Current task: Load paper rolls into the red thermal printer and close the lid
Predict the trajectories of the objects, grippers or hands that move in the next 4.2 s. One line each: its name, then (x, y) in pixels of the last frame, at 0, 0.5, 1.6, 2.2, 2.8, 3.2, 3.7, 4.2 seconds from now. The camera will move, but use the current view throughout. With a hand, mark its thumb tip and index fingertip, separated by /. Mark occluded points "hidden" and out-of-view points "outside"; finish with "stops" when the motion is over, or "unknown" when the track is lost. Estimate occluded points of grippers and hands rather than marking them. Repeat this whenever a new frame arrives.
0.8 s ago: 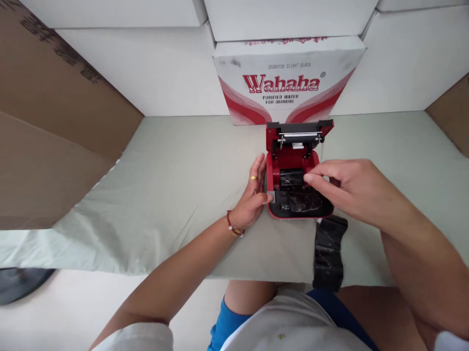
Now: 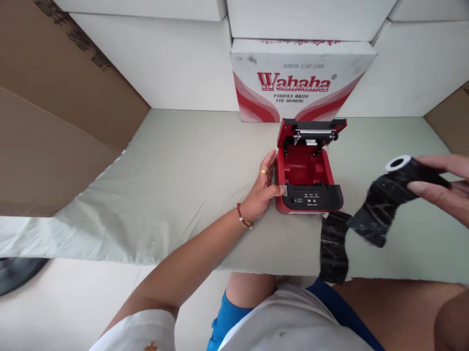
black paper roll with white core: (335, 192) (382, 212) stops
black paper roll with white core: (335, 229) (337, 222) (302, 169) (301, 174) (311, 197) (317, 195) stops
left hand: (286, 192)/(276, 150) (286, 191)/(278, 151) (287, 190)/(279, 152) (297, 212)/(307, 196) (294, 209)/(304, 196) (294, 210)/(293, 168) (282, 189)/(271, 155) (284, 187)/(268, 147)

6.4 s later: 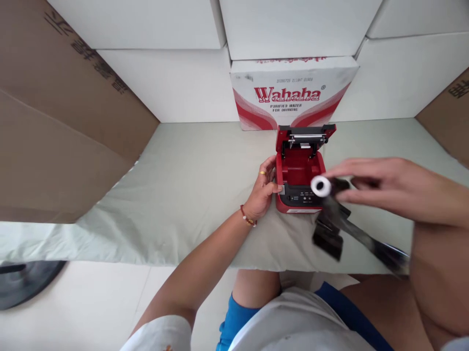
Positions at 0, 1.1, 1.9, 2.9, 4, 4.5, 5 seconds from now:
black paper roll with white core: hidden (298, 170) (303, 194) (303, 194) (294, 174) (296, 177) (297, 168)
left hand: (282, 188)/(276, 158) (300, 210)/(306, 196) (296, 210)/(306, 205) (280, 187)/(267, 155) (284, 188)/(276, 156) (269, 169)/(273, 160) (274, 172)/(273, 165)

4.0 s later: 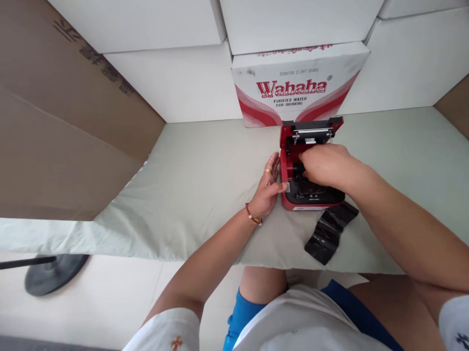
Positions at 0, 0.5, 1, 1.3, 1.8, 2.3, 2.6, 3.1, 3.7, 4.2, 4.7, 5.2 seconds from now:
black paper roll with white core: (300, 171) (302, 174) (302, 165) (303, 165) (306, 157) (397, 210) (388, 220) (395, 217) stops
black paper roll with white core: (338, 218) (338, 218) (338, 218) (338, 218) (338, 218) (338, 218) (338, 218) (341, 211) (307, 164) (301, 175) (306, 183) (312, 190)
left hand: (289, 186)/(281, 152) (273, 166)/(278, 157) (278, 169)/(278, 162) (278, 169)/(278, 162) (282, 173)/(278, 162) (282, 172)/(278, 163) (282, 172)/(278, 162) (282, 172)/(278, 163) (275, 178)/(275, 162) (304, 208)/(311, 197) (302, 207)/(310, 197) (284, 194)/(285, 164)
right hand: (306, 170)/(304, 167) (306, 175)/(302, 170) (306, 166)/(303, 158) (307, 162)/(301, 154) (302, 160)/(299, 153) (395, 204)/(381, 206) (365, 204)/(354, 202) (347, 207)/(339, 199) (310, 166)/(304, 163) (310, 163)/(305, 157) (332, 140)/(319, 136) (339, 177)/(320, 169)

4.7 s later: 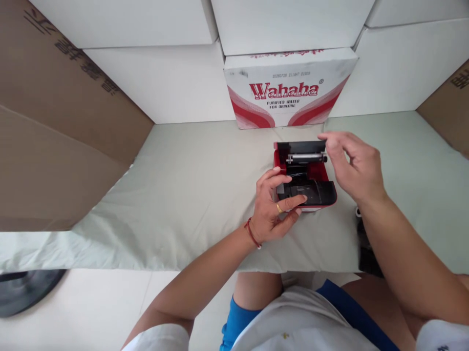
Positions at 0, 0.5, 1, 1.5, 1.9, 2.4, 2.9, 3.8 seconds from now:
black paper roll with white core: (365, 229) (365, 229) (365, 229) (365, 229) (365, 229) (365, 229) (365, 229) (342, 183)
black paper roll with white core: (300, 185) (306, 192) (306, 192) (306, 192) (297, 171) (296, 163) (342, 211) (332, 222)
left hand: (296, 209)/(304, 200) (278, 198)/(279, 167) (279, 186)/(265, 159) (279, 184)/(261, 150) (279, 187)/(271, 155) (280, 188)/(274, 156) (280, 187)/(275, 156) (278, 186)/(271, 158)
right hand: (325, 142)/(312, 139) (332, 179)/(313, 172) (325, 199)/(307, 191) (324, 209)/(308, 203) (304, 167)/(298, 169) (297, 168)/(295, 163) (345, 208)/(341, 206) (329, 182)/(320, 169)

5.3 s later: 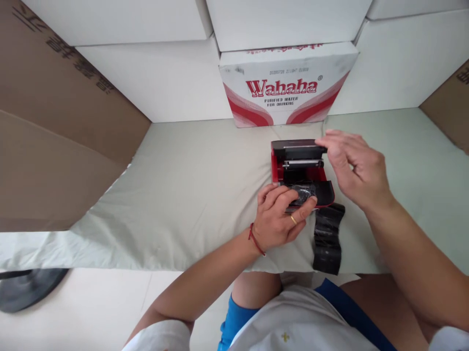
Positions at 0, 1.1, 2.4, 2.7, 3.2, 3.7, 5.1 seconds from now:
black paper roll with white core: (300, 187) (303, 191) (294, 170) (297, 175) (295, 174) (294, 166) (382, 210)
left hand: (303, 214)/(324, 201) (277, 186)/(261, 154) (279, 189)/(272, 155) stops
right hand: (332, 150)/(311, 145) (337, 207)/(307, 195) (304, 168)/(299, 162) (314, 166)/(305, 166) (303, 173)/(298, 167) (304, 165)/(298, 158) (395, 193)/(373, 199)

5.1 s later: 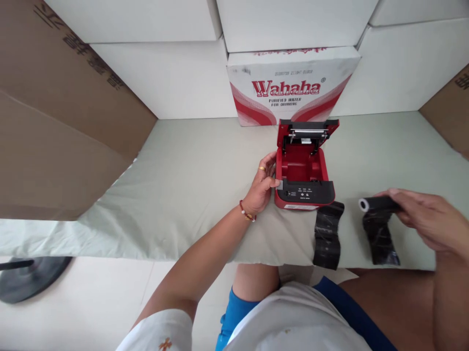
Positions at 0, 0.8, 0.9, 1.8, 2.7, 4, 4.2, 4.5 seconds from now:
black paper roll with white core: (379, 207) (361, 211) stops
black paper roll with white core: (330, 216) (344, 183) (315, 165) (296, 170) (306, 187) (306, 187) (296, 167) (297, 158)
left hand: (281, 182)/(278, 154) (280, 181)/(277, 154) (280, 180)/(277, 154) (294, 204)/(304, 196) (269, 180)/(279, 159) (281, 183)/(273, 153) stops
right hand: (391, 191)/(371, 197) (346, 192)/(333, 177) (315, 170)/(310, 158) (356, 105)/(348, 100) (338, 182)/(317, 172) (312, 165)/(309, 175) (307, 166)/(300, 166) (304, 165)/(299, 158)

